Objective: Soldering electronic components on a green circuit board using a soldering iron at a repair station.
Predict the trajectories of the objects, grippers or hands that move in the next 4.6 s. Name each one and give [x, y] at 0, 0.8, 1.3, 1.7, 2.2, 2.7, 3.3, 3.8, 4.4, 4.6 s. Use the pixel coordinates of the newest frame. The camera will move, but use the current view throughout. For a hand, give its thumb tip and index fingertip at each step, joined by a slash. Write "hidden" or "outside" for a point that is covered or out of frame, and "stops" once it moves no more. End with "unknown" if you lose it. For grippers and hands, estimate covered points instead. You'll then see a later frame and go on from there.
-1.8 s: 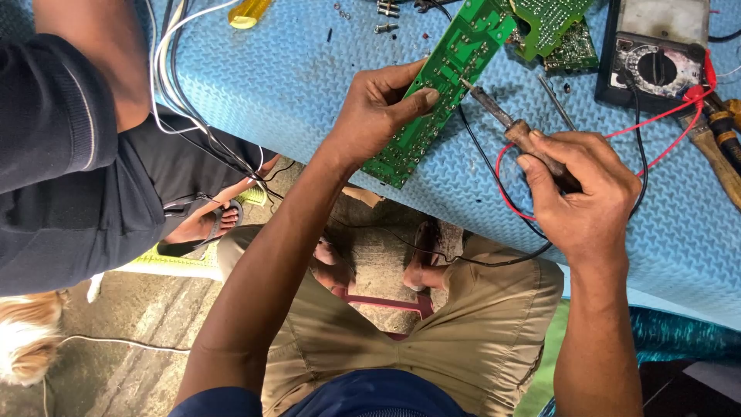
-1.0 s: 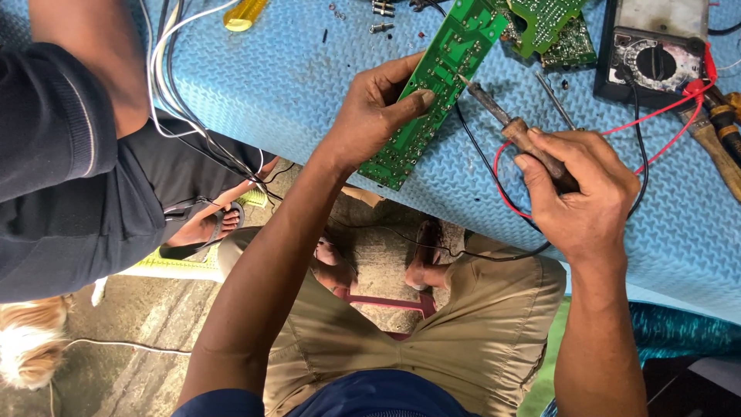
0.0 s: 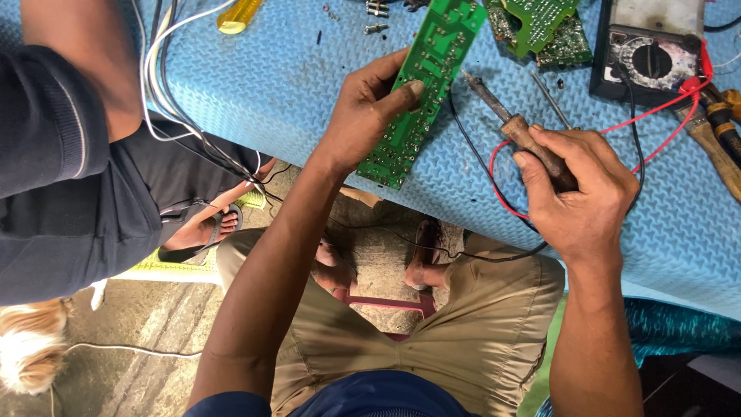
long narrow green circuit board: [421, 88] [420, 87] [421, 88] [409, 83] [394, 83] [408, 89] [432, 90] stops
wooden-handled soldering iron: [521, 132] [521, 132] [522, 133] [538, 126] [537, 126] [536, 127] [523, 137] [519, 140] [512, 143] [511, 145]
left hand: [419, 86]/[431, 49] [419, 81]/[432, 53] [421, 81]/[433, 53] [405, 72]/[412, 41] [386, 74]/[400, 45] [400, 85]/[409, 52] [424, 100]/[435, 61] [422, 96]/[433, 59] [428, 105]/[438, 82] [431, 108]/[438, 90]
right hand: [524, 147]/[534, 134] [525, 149]/[536, 135] [525, 148]/[537, 134] [536, 144]/[553, 127] [537, 144]/[553, 129] [536, 143]/[552, 129] [527, 153]/[542, 139] [525, 157]/[538, 144] [519, 158]/[530, 146] [517, 159]/[527, 149]

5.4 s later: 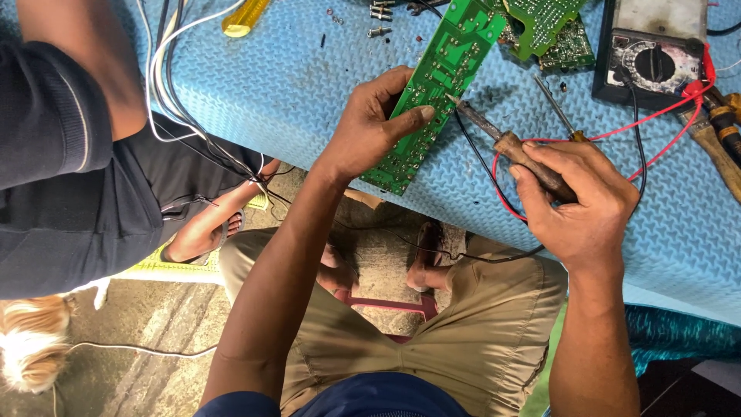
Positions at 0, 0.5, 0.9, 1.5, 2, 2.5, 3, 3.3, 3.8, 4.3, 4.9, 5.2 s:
long narrow green circuit board: [435, 93] [436, 94] [434, 93] [434, 94] [434, 92] [435, 90] [434, 87] [437, 76] stops
wooden-handled soldering iron: [513, 147] [512, 147] [511, 145] [510, 143] [512, 144] [511, 143] [512, 137] [544, 115] [530, 121] [526, 119] [520, 123] [518, 125]
left hand: [431, 111]/[440, 94] [431, 107]/[443, 83] [429, 106]/[442, 90] [431, 109]/[438, 97] [429, 106]/[439, 91] [429, 107]/[436, 101] [428, 102]/[438, 82] [434, 94]/[442, 72] [432, 96]/[436, 80] [433, 102]/[431, 100] [426, 92]/[438, 86] [424, 88]/[437, 88]
right hand: [522, 160]/[528, 153] [520, 158]/[528, 154] [518, 158]/[528, 149] [517, 154]/[527, 147] [519, 156]/[530, 146] [518, 156]/[529, 147] [517, 151]/[527, 137] [543, 131]/[561, 115] [537, 136]/[546, 123] [531, 132]/[540, 123] stops

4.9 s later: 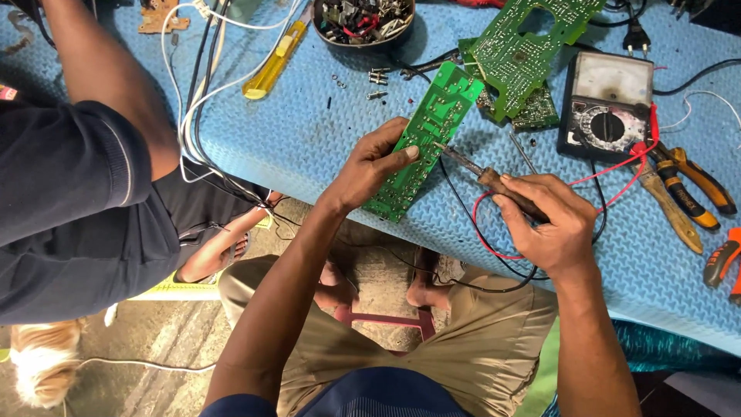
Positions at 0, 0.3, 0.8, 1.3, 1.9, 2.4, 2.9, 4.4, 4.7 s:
left hand: [416, 152]/[426, 146] [414, 149]/[425, 148] [416, 149]/[424, 149] [416, 149]/[421, 154] [417, 147]/[420, 154] [418, 147]/[421, 153] [415, 148]/[413, 161] [415, 146]/[415, 158] [414, 146]/[417, 152]

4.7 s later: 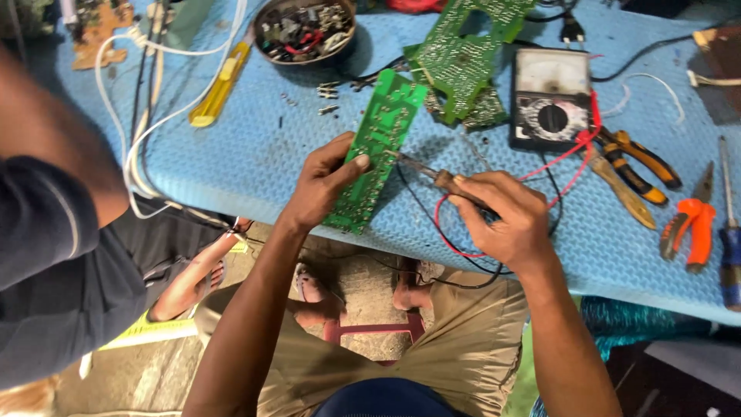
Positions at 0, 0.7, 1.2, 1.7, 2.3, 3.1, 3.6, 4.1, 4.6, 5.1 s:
long narrow green circuit board: [375, 151] [369, 154] [371, 154] [373, 150] [368, 153] [370, 152] [369, 153] [369, 151] [365, 146] [342, 134]
wooden-handled soldering iron: [446, 182] [456, 181] [453, 181] [444, 182] [447, 182] [451, 178] [449, 179] [463, 173] [485, 153] [476, 133]
left hand: [367, 159]/[372, 165] [361, 159]/[372, 152] [359, 161]/[371, 152] [366, 162]/[371, 163] [361, 159]/[354, 176] [361, 159]/[369, 165] [362, 158]/[363, 172] [362, 156]/[374, 157] [356, 152]/[368, 154] [332, 143]/[347, 132]
right hand: [454, 190]/[455, 186] [464, 192]/[463, 186] [459, 192]/[458, 184] [452, 192]/[454, 184] [453, 191]/[459, 182] [459, 187]/[464, 178] [456, 189]/[462, 177] [470, 186]/[479, 172] [493, 179]/[512, 163] [487, 153]/[488, 154]

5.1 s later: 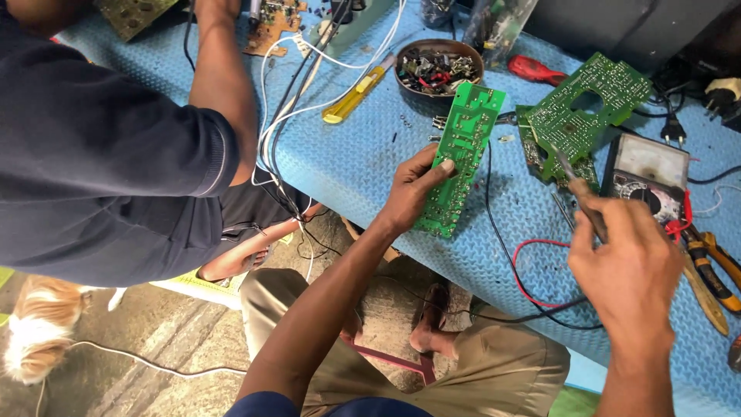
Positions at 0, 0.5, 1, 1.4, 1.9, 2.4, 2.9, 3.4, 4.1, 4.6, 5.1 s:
long narrow green circuit board: [460, 160] [470, 168] stops
wooden-handled soldering iron: [581, 192] [589, 208] [568, 202] [544, 209] [541, 210] [538, 208] stops
left hand: [450, 164]/[464, 159] [463, 171]/[469, 176] [466, 173]/[469, 179] [467, 173]/[473, 178] [468, 174]/[470, 180] [467, 174]/[473, 179] [467, 174]/[474, 178] [469, 174]/[481, 170] [467, 171]/[481, 165] [465, 165]/[477, 169] [466, 165]/[472, 174]
right hand: [587, 212]/[589, 213] [595, 232]/[615, 220] [576, 218]/[589, 213] [555, 225]/[565, 221] [557, 227]/[565, 219] [554, 225]/[559, 215] stops

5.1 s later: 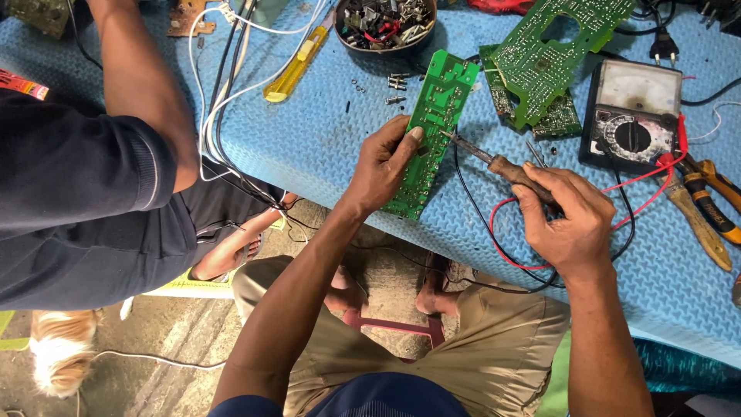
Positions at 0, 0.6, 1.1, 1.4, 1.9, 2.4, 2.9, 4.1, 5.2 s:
long narrow green circuit board: [430, 134] [426, 131] [365, 110] [360, 110] [362, 111] [364, 108] [384, 113] [415, 124] [403, 119]
wooden-handled soldering iron: [502, 167] [512, 164] [614, 140] [600, 136] [554, 79] [604, 46] [631, 56] [541, 166] [550, 155]
wide green circuit board with cutout: [556, 46] [556, 46] [556, 46] [556, 46] [556, 46] [575, 28] [552, 47] stops
left hand: [419, 131]/[430, 139] [413, 129]/[425, 134] [348, 115]/[357, 100] [346, 114]/[340, 98] [348, 114]/[351, 99] [346, 114]/[357, 96] [371, 111]/[386, 108] [402, 122]/[414, 117] [384, 115]/[402, 109]
right hand: [521, 182]/[527, 169] [529, 179]/[536, 166] [612, 162]/[630, 154] [600, 163]/[621, 153] [496, 142]/[537, 107] [553, 92]/[575, 77] [607, 109]/[592, 86] [545, 183]/[562, 167] [558, 181]/[576, 161]

